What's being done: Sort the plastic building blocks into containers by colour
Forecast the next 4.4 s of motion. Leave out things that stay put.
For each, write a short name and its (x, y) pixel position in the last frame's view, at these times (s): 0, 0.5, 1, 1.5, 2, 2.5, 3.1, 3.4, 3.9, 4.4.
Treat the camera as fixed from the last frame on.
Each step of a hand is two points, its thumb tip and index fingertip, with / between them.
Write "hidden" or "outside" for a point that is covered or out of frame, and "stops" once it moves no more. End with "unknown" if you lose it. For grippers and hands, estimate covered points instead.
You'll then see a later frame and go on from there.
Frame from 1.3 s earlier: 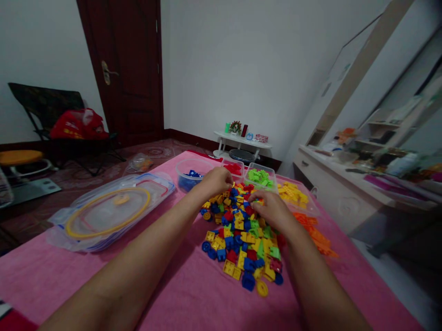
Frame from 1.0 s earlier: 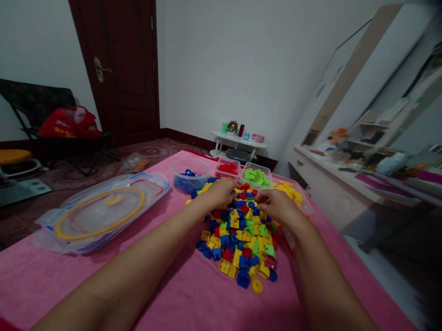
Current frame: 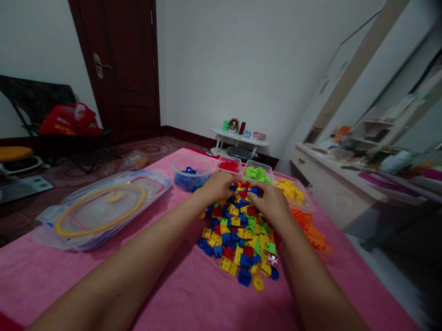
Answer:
small blue block: (255, 190) (245, 214) (254, 198) (232, 176) hidden hidden hidden hidden hidden hidden
left hand: (233, 193)/(237, 187) (230, 196)/(234, 193) (251, 190)/(249, 196) (244, 182)/(242, 182) (219, 173)/(219, 166) (224, 190)/(231, 185) (240, 187)/(245, 183) (246, 186)/(248, 175) (221, 168)/(225, 167) (221, 177)/(228, 173)
right hand: (250, 193)/(250, 187) (247, 220)/(241, 212) (249, 202)/(247, 194) (244, 192)/(243, 184) (236, 204)/(232, 200) (249, 207)/(247, 200) (247, 191)/(246, 186) (244, 189)/(240, 180) (239, 196)/(238, 194) (233, 162)/(238, 158)

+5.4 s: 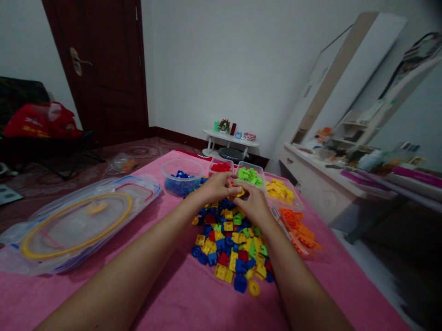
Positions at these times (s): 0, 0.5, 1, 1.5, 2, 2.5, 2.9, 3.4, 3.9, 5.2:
yellow block: (240, 192) (283, 181) hidden hidden hidden hidden hidden hidden hidden hidden
yellow block: hidden hidden hidden hidden hidden (241, 193) (280, 180) hidden hidden hidden
left hand: (240, 191)/(239, 179) (232, 198)/(234, 191) (242, 215)/(247, 211) (242, 195)/(231, 201) (245, 183)/(242, 188) (248, 186)/(244, 194) (227, 185)/(225, 183) (239, 223)/(249, 221) (233, 205)/(234, 201) (218, 190)/(218, 190)
right hand: (233, 197)/(231, 185) (275, 186)/(289, 169) (260, 214)/(253, 204) (260, 218)/(253, 209) (246, 199)/(245, 193) (238, 197)/(236, 194) (277, 180)/(282, 181) (250, 196)/(245, 191) (248, 204)/(243, 200) (239, 207)/(234, 202)

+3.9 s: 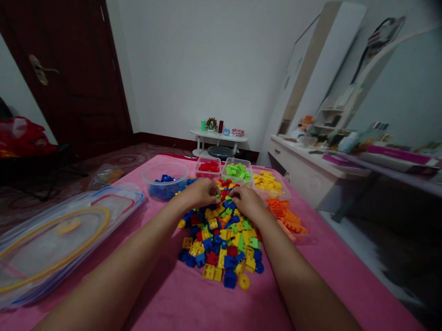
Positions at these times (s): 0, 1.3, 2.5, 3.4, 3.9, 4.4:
yellow block: hidden hidden (220, 200) (227, 187) (258, 166) hidden
left hand: (219, 202)/(221, 198) (203, 189)/(204, 189) (211, 202)/(213, 196) (224, 182)/(221, 191) (221, 191)/(222, 193) (239, 226)/(243, 208)
right hand: (235, 198)/(230, 196) (226, 203)/(221, 199) (219, 205)/(217, 196) (223, 190)/(223, 189) (257, 171)/(260, 171) (259, 201)/(261, 201)

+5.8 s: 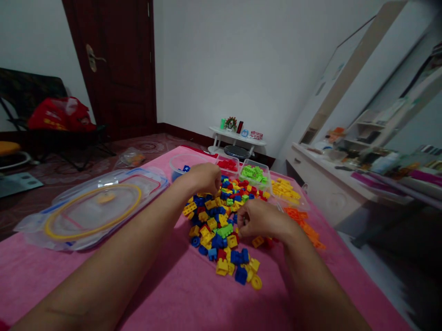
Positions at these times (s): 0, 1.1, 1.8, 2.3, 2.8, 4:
small red block: hidden hidden hidden hidden (237, 181) (246, 185)
left hand: (215, 194)/(217, 191) (242, 202)/(243, 199) (236, 195)/(240, 196) (212, 211)/(211, 205) (236, 187)/(235, 186) (242, 199)/(244, 192)
right hand: (243, 233)/(242, 228) (283, 181)/(289, 179) (251, 201)/(247, 201) (257, 207)/(256, 208) (257, 201)/(251, 194) (249, 198)/(243, 191)

